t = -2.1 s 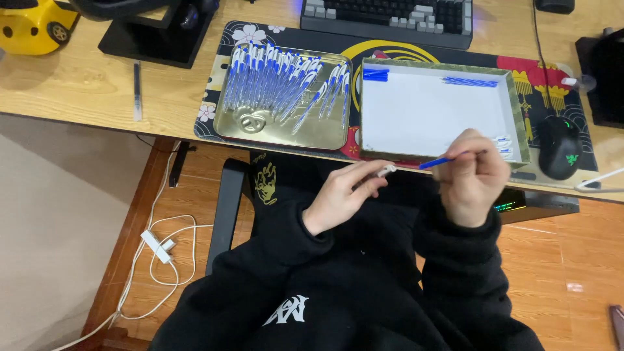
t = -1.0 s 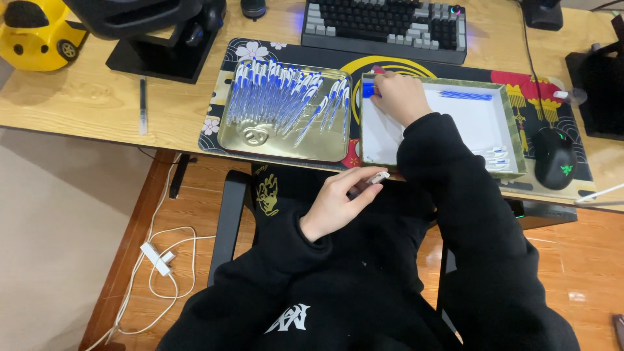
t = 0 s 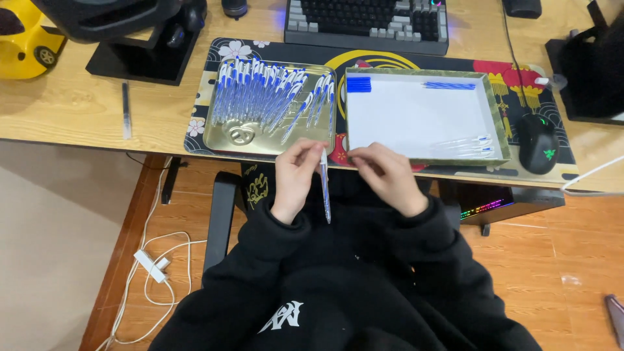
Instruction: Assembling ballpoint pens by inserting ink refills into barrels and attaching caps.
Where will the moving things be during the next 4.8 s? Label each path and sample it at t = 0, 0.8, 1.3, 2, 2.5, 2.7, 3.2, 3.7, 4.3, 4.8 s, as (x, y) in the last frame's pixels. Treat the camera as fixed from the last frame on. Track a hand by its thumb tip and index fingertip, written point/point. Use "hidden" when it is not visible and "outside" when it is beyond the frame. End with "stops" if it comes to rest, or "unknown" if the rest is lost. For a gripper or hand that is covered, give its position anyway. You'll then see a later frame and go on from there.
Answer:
clear pen barrel with white clip: (325, 183) (371, 123) (491, 69) (470, 143) hidden hidden hidden hidden hidden hidden
thin blue ink refill: hidden hidden (379, 147) (366, 137) (371, 145) (359, 132) (348, 122) (347, 120) (442, 76) (441, 94)
left hand: (319, 144)/(327, 142) (357, 170)/(362, 165) (364, 172)/(370, 167) (354, 163)/(360, 161) (353, 165)/(357, 161) (344, 157)/(348, 152) (338, 152)/(343, 148) (339, 151)/(344, 148) (302, 131)/(310, 128) (306, 134)/(313, 130)
right hand: (355, 160)/(345, 152) (368, 138)/(364, 133) (470, 85)/(472, 84) (484, 149)/(484, 140) (387, 126)/(380, 125) (380, 117)/(376, 113) (349, 143)/(350, 140) (358, 118)/(350, 123) (454, 78)/(465, 80) (447, 94)/(458, 97)

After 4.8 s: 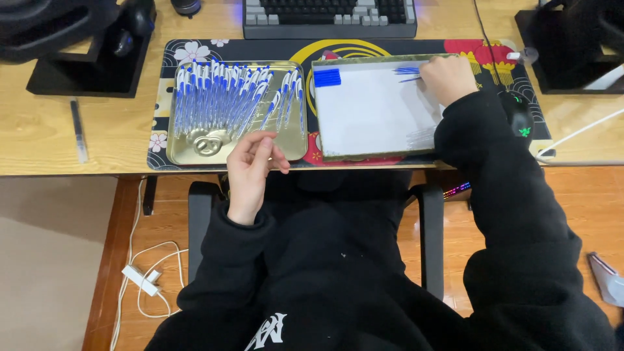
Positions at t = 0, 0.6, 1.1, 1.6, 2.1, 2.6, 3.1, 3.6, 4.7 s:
clear pen barrel with white clip: hidden hidden (271, 100) (296, 108) (363, 193) (342, 175) (345, 187) (338, 181) (336, 185)
blue pen plunger: hidden hidden hidden hidden (383, 188) (354, 165) (326, 166) (327, 174) (333, 183)
left hand: (269, 141)/(277, 135) (285, 130)/(293, 123) (295, 119)/(290, 110) (275, 136)/(276, 125) (357, 199)/(365, 182) (340, 183)/(346, 163) (342, 184)/(338, 160) (343, 185)/(341, 162) (343, 189)/(345, 177)
right hand: (419, 77)/(430, 79) (418, 70)/(429, 67) (422, 67)/(432, 66) (435, 132)/(427, 132) (371, 187)/(364, 184) (387, 173)/(371, 156) (365, 186)/(352, 184) (353, 191)/(343, 186) (378, 187)/(357, 192)

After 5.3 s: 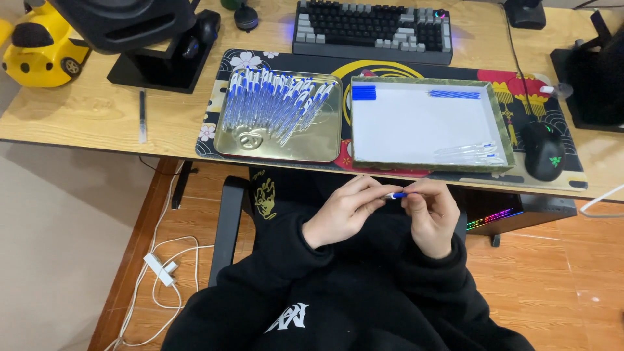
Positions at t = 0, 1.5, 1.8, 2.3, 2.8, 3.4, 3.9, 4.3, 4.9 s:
clear pen barrel with white clip: (387, 197) (350, 173) (346, 167) (343, 168) (344, 169) (347, 168) (346, 169) (348, 163) (352, 162)
blue pen plunger: (399, 195) (394, 88) (380, 84) (370, 95) stops
left hand: (385, 198)/(398, 187) (363, 172)/(365, 157) (361, 164)/(357, 151) (359, 166)/(357, 155) (359, 167)/(357, 157) (355, 168)/(360, 156) (360, 167)/(362, 154) (365, 161)/(356, 162) (321, 140)/(350, 140)
right hand: (414, 191)/(407, 187) (401, 95)/(401, 94) (384, 89)/(393, 84) (370, 88)/(375, 100) (367, 93)/(370, 95) (359, 147)/(361, 144) (355, 154)/(354, 152) (371, 124)/(371, 133) (365, 187)/(346, 176)

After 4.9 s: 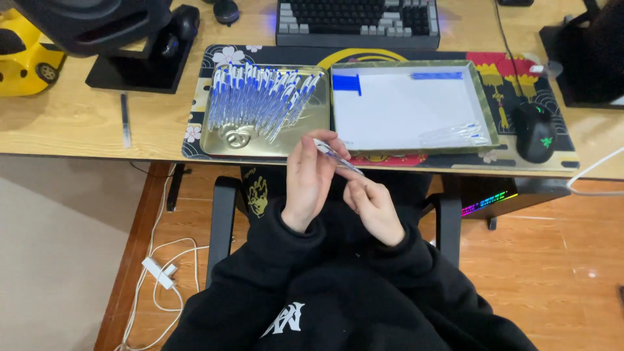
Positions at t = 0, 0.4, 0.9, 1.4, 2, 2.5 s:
clear pen barrel with white clip: (339, 159) (381, 153) (393, 106) (425, 64) (362, 133) (362, 111)
thin blue ink refill: hidden hidden (372, 151) (368, 131) (315, 117) (320, 119)
left hand: (306, 139)/(335, 137) (340, 153)/(359, 143) (361, 166)/(374, 167) (354, 160)/(366, 160) (315, 146)/(332, 149) (326, 149)/(340, 148)
right hand: (354, 184)/(335, 174) (396, 152)/(386, 141) (395, 100)/(384, 103) (411, 80)/(406, 79) (354, 140)/(366, 145) (348, 120)/(347, 129)

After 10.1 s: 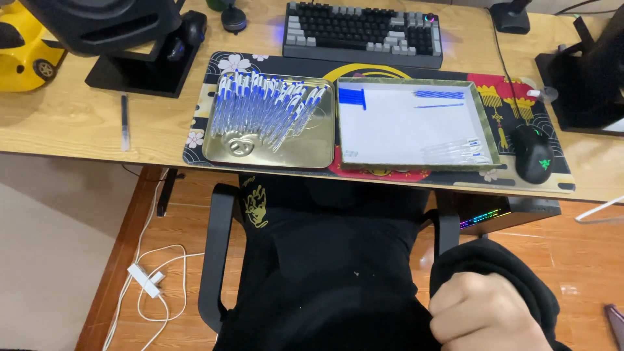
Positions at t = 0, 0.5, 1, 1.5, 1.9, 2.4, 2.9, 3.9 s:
clear blue-and-white ballpoint pen: (309, 112) (309, 112) (317, 105) (303, 103) (367, 168) (391, 196) (347, 161) (362, 177)
blue pen plunger: hidden hidden hidden hidden (389, 155) (395, 191) (319, 147) (358, 176)
right hand: outside (453, 213)/(425, 206) (442, 180)/(423, 172) (434, 182)/(414, 178) (422, 179)/(407, 167) (415, 181)/(391, 176) (371, 181)/(363, 172) (395, 172)/(375, 168)

